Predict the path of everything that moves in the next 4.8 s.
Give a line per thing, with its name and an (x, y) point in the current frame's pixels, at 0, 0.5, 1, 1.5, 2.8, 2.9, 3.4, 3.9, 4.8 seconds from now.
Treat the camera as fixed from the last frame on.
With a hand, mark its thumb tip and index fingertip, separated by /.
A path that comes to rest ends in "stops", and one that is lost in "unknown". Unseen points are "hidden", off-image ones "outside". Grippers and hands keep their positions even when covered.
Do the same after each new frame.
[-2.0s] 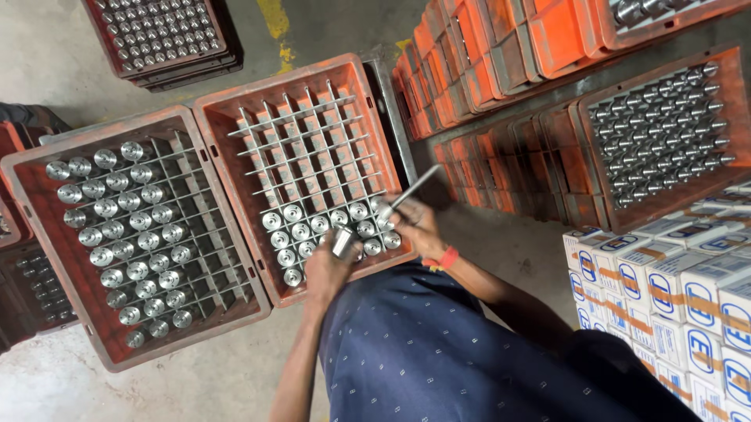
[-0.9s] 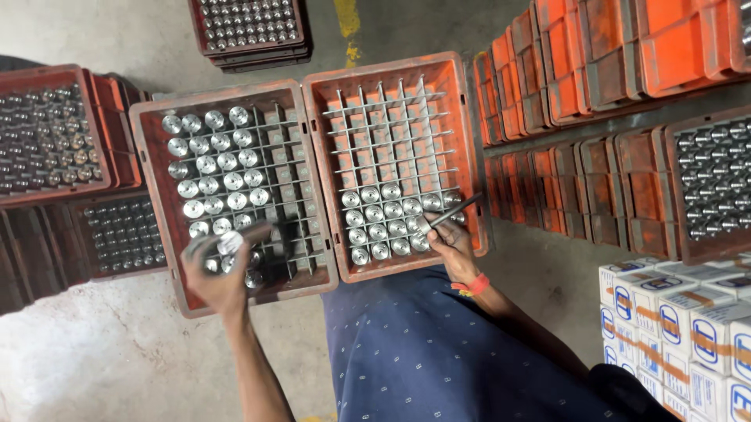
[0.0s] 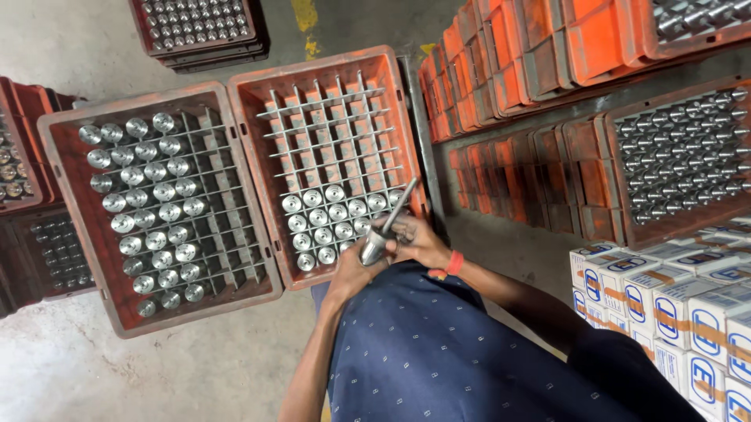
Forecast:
long-stemmed metal gauge tool: (394, 213) (427, 201) (412, 216) (380, 216) (444, 196) (442, 205) (411, 212) (373, 216) (475, 186)
machined steel cylinder: (373, 250) (349, 191) (354, 186) stops
machined steel cylinder: (194, 206) (194, 206) (197, 205) (228, 235) (374, 181) stops
machined steel cylinder: (185, 186) (185, 186) (185, 186) (185, 186) (185, 186) (185, 186) (176, 192) (317, 247) (394, 179)
left hand: (388, 262)/(380, 244) (341, 219)/(344, 186) (214, 199)/(183, 197) (246, 221)/(250, 225) (336, 204)/(335, 193) (282, 205)/(275, 192) (199, 191)/(168, 189) (336, 244)/(324, 238) (387, 207)/(382, 185)
right hand: (387, 247)/(376, 222) (409, 221)/(409, 200) (394, 235)/(393, 216) (362, 243)/(360, 223) (423, 211)/(424, 193) (422, 218)/(423, 200) (389, 231)/(389, 210) (357, 247)/(354, 222) (453, 206)/(452, 186)

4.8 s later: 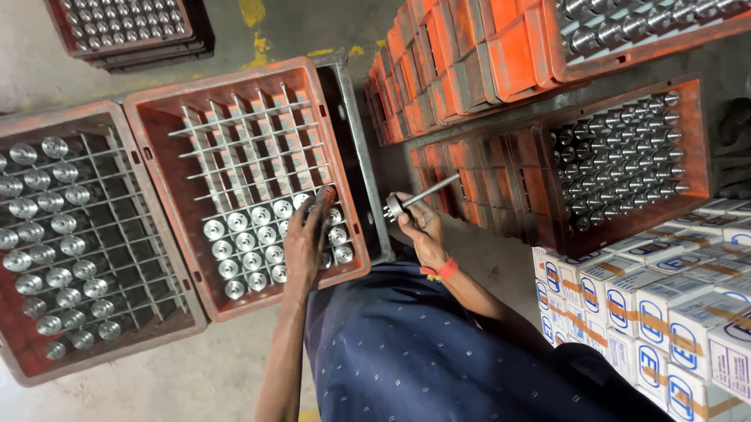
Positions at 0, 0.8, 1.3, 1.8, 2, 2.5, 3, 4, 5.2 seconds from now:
long-stemmed metal gauge tool: (420, 196) (414, 198) (372, 232) (307, 232) (300, 239) (352, 217) (386, 206) (360, 244) (387, 182)
machined steel cylinder: (77, 195) (77, 195) (88, 189) (217, 264) (264, 283) (297, 272) (211, 200) stops
machined steel cylinder: (66, 172) (66, 172) (66, 172) (66, 172) (66, 172) (66, 172) (66, 172) (60, 227) (240, 202)
left hand: (328, 221)/(322, 199) (127, 222)/(91, 210) (123, 188)/(84, 177) (253, 252)/(244, 255) (291, 276)/(279, 272) (320, 274)/(299, 265) (217, 214)/(225, 187) (111, 241)/(102, 213) (256, 213)/(237, 190)
right hand: (398, 217)/(397, 195) (393, 221)/(391, 200) (352, 253)/(366, 224) (288, 268)/(287, 239) (284, 281)/(278, 248) (337, 250)/(330, 223) (366, 229)/(365, 205) (340, 268)/(343, 243) (365, 210)/(359, 184)

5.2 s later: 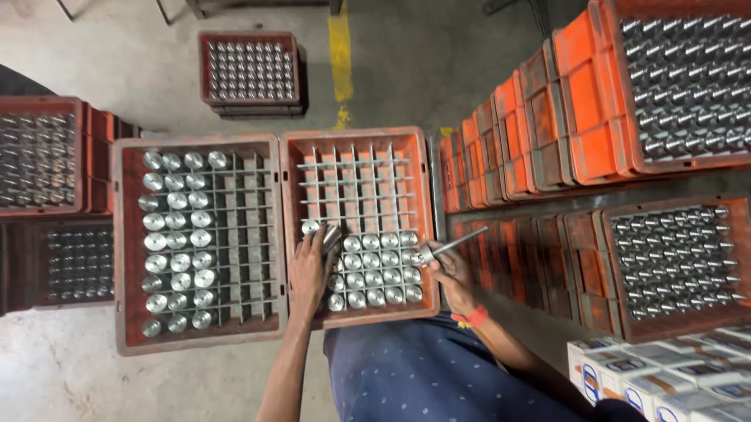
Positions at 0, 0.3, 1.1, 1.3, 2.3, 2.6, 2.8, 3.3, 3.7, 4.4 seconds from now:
long-stemmed metal gauge tool: (452, 244) (447, 259) (442, 293) (414, 282) (452, 254) (444, 269) (445, 277) (404, 272) (392, 282) (413, 288)
machined steel cylinder: (217, 159) (217, 159) (208, 198) (276, 247) (347, 244) (351, 227) stops
machined steel cylinder: (202, 319) (202, 319) (202, 319) (202, 319) (202, 319) (202, 319) (202, 319) (208, 318) (197, 310) (391, 315)
left hand: (332, 250)/(322, 227) (309, 225)/(306, 213) (243, 203)/(217, 192) (301, 246)/(292, 244) (357, 255)/(342, 231) (346, 249)/(346, 230) (294, 291)/(293, 276) (235, 315)/(208, 314) (239, 306)/(224, 301) (397, 326)/(393, 309)
right hand: (428, 266)/(426, 241) (424, 275)/(424, 256) (420, 304)/(423, 286) (398, 297)/(400, 277) (426, 273)/(428, 250) (420, 289)/(423, 266) (421, 298)/(423, 274) (384, 304)/(384, 277) (374, 306)/(374, 284) (403, 318)/(395, 291)

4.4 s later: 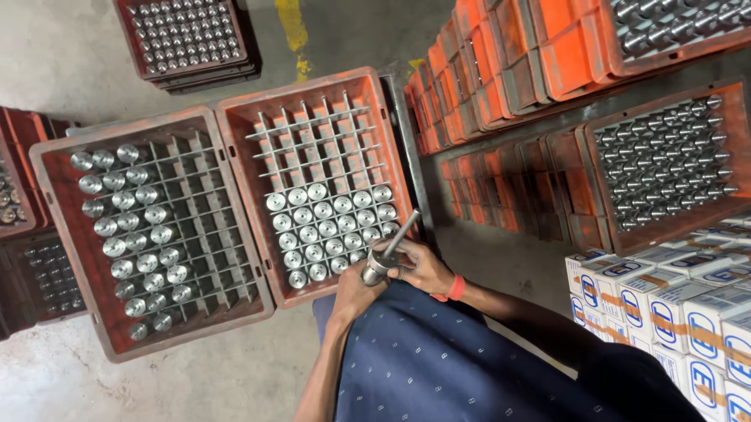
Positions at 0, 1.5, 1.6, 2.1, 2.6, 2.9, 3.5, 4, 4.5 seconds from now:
long-stemmed metal gauge tool: (394, 240) (393, 216) (389, 219) (356, 233) (389, 240) (443, 196) (438, 222) (391, 221) (353, 232)
machined steel cylinder: (374, 272) (335, 184) stops
machined steel cylinder: (181, 293) (182, 291) (170, 301) (279, 267) (368, 269) (353, 206) (354, 178) stops
machined steel cylinder: (176, 274) (176, 274) (176, 274) (176, 274) (176, 274) (176, 274) (176, 274) (169, 278) (297, 264)
left hand: (386, 279)/(380, 263) (205, 283)/(178, 284) (191, 299)/(164, 302) (305, 257)/(295, 256) (379, 280)/(376, 265) (363, 220)/(345, 198) (255, 270)/(247, 253) (192, 280)/(163, 272) (315, 260)/(299, 251)
right hand: (388, 273)/(376, 246) (376, 246)/(373, 224) (372, 251)/(368, 228) (342, 265)/(339, 239) (381, 273)/(370, 247) (416, 214)/(419, 193) (417, 240)/(416, 221) (371, 248)/(369, 227) (337, 264)/(334, 240)

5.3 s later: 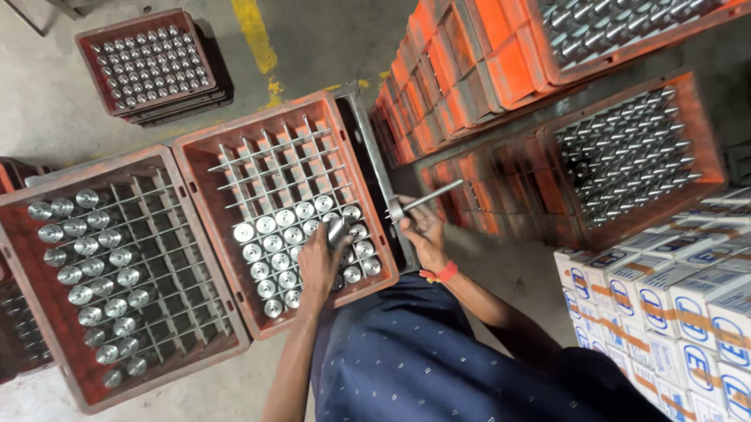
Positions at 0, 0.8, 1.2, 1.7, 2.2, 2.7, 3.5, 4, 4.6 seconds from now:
long-stemmed metal gauge tool: (424, 199) (400, 233) (370, 240) (332, 256) (359, 249) (420, 206) (374, 233) (322, 257) (349, 253)
machined steel cylinder: (336, 230) (342, 194) stops
machined steel cylinder: (137, 298) (142, 292) (108, 332) (302, 301) (337, 286) (237, 216) stops
machined steel cylinder: (128, 277) (128, 277) (128, 277) (128, 277) (128, 277) (128, 277) (123, 277) (245, 295) (330, 288)
left hand: (350, 238)/(328, 225) (166, 295)/(132, 288) (145, 323)/(112, 324) (326, 296)/(311, 293) (356, 296)/(345, 279) (238, 238)/(227, 205) (154, 271)/(120, 268) (280, 281)/(275, 284) (344, 292)/(329, 281)
right hand: (399, 222)/(399, 199) (381, 258)/(378, 240) (354, 267)/(350, 246) (320, 293)/(314, 266) (356, 282)/(344, 260) (398, 227)/(395, 206) (358, 259)/(355, 239) (306, 290)/(304, 265) (342, 288)/(333, 262)

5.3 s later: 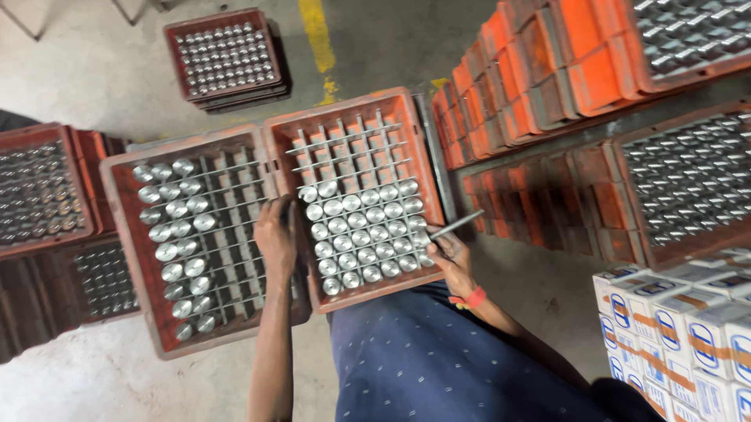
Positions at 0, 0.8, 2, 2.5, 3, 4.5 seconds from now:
long-stemmed metal gauge tool: (448, 229) (409, 245) (466, 209) (457, 238) (421, 241) (461, 216)
machined steel cylinder: (204, 222) (199, 271) (344, 187) (348, 183) (348, 183) hidden
machined steel cylinder: (197, 204) (197, 204) (197, 204) (197, 204) (194, 204) (358, 179)
left hand: (288, 206)/(282, 198) (234, 259)/(211, 251) (338, 212)/(340, 179) (230, 203)/(204, 191) (217, 206)/(186, 202) (343, 191)/(359, 168)
right hand: (427, 247)/(429, 226) (390, 267)/(390, 248) (442, 226)/(441, 207) (436, 255)/(435, 236) (403, 261)/(400, 241) (435, 239)/(440, 212)

